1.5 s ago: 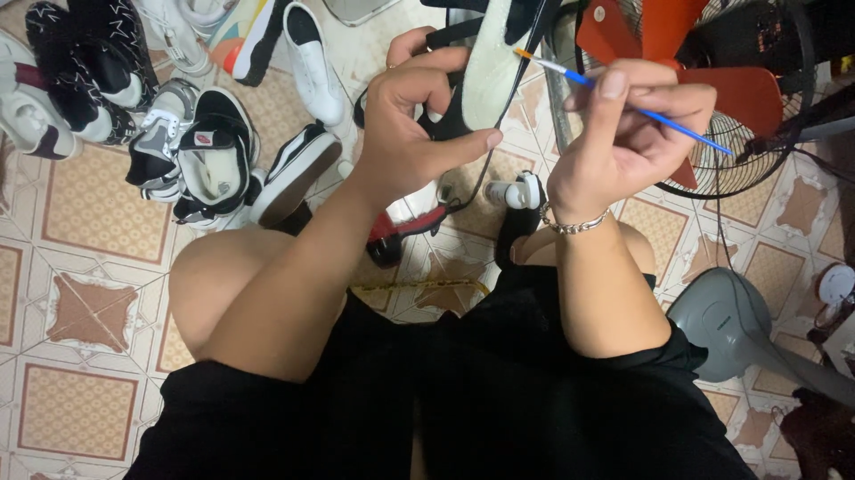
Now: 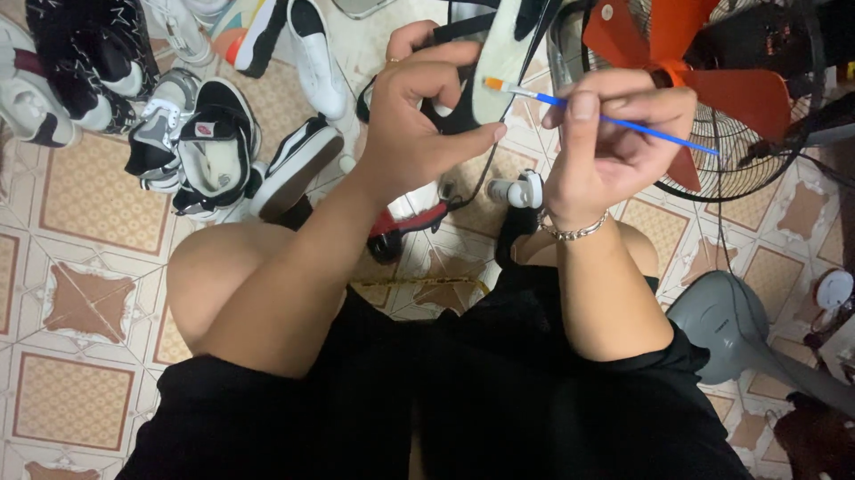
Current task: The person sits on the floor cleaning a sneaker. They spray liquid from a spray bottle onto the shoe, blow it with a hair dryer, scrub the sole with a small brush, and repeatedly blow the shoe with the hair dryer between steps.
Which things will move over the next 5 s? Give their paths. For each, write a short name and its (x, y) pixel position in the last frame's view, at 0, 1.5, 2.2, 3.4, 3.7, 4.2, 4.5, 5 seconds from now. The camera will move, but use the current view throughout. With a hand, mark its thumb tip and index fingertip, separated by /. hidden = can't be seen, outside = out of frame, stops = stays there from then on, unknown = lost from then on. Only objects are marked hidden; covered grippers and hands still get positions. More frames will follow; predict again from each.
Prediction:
black and white sneaker: (492, 64) (485, 61) (488, 62) (378, 42) (355, 12) (361, 20) outside outside
small blue paintbrush: (601, 117) (612, 99) (622, 93) (437, 176) (445, 187) (460, 211) (472, 230) (472, 230)
red and black hair dryer: (395, 227) (395, 227) (395, 227) (395, 227) (377, 216) (390, 164) (565, 105) (675, 127)
left hand: (490, 135)/(436, 122) (486, 135)/(432, 123) (487, 136)/(432, 124) (410, 68)/(352, 75) (382, 72)/(327, 71) (392, 68)/(327, 66) (415, 88)/(355, 87) (415, 86)/(359, 77)
right hand: (582, 94)/(624, 105) (606, 76)/(637, 95) (612, 70)/(645, 88) (407, 220)/(417, 200) (390, 215)/(384, 186) (441, 164)/(446, 138) (563, 125)/(585, 106) (601, 140)/(619, 123)

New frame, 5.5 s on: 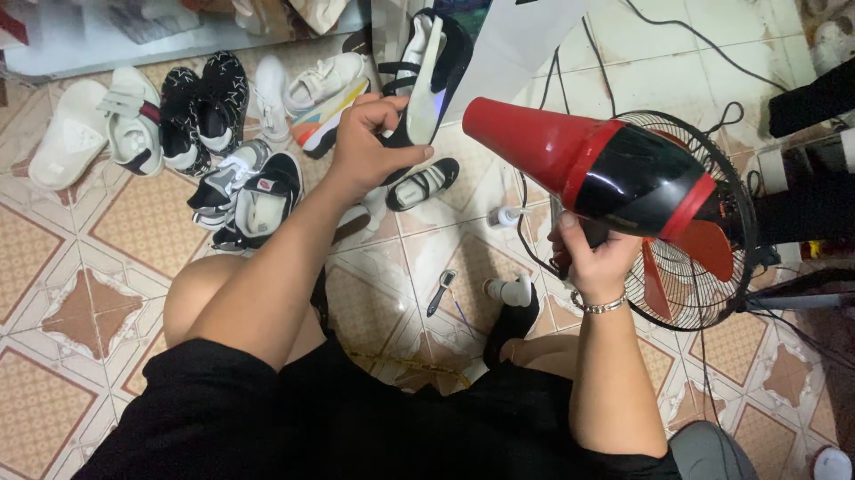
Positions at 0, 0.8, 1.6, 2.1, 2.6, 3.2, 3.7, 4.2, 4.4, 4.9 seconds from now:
black and white sneaker: (427, 80) (439, 86) (441, 99) (442, 99) (425, 87) stops
red and black hair dryer: (598, 171) (604, 157) (608, 146) (606, 146) (598, 151) (592, 151) (593, 152) (596, 153) (598, 153) (591, 160)
left hand: (426, 154)/(386, 140) (429, 164)/(393, 147) (426, 167)/(397, 153) (426, 168)/(397, 152) (422, 147)/(389, 128) stops
right hand: (564, 216)/(575, 208) (569, 205)/(585, 195) (570, 191)/(569, 196) (571, 193)/(571, 203) (569, 201)/(573, 200) (565, 203)/(572, 196) (567, 204)/(571, 198) (569, 204)/(575, 199) (571, 205)/(576, 201) (563, 212)/(572, 201)

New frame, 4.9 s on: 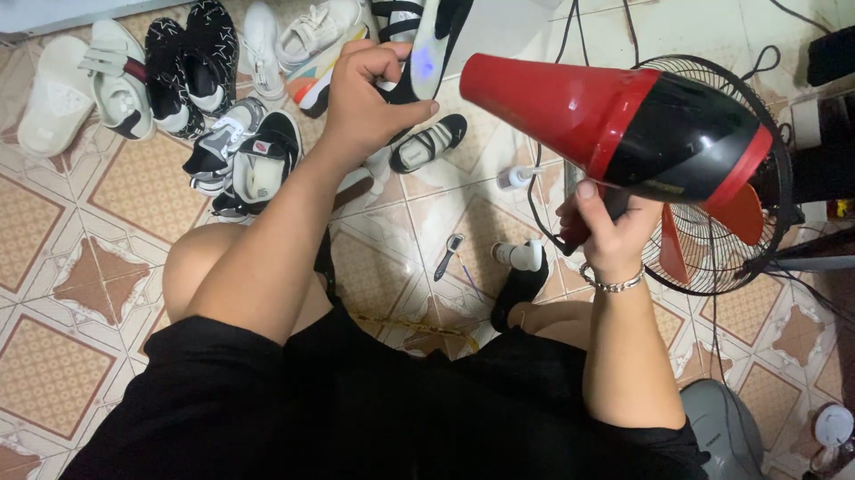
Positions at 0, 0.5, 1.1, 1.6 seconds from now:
red and black hair dryer: (625, 128) (631, 125) (631, 125) (643, 116)
left hand: (429, 108)/(389, 88) (433, 103)/(396, 81) (402, 95)/(392, 66) (398, 93)/(393, 65)
right hand: (583, 184)/(593, 172) (588, 181)/(598, 167) (586, 181)/(589, 176) (601, 173)/(587, 198)

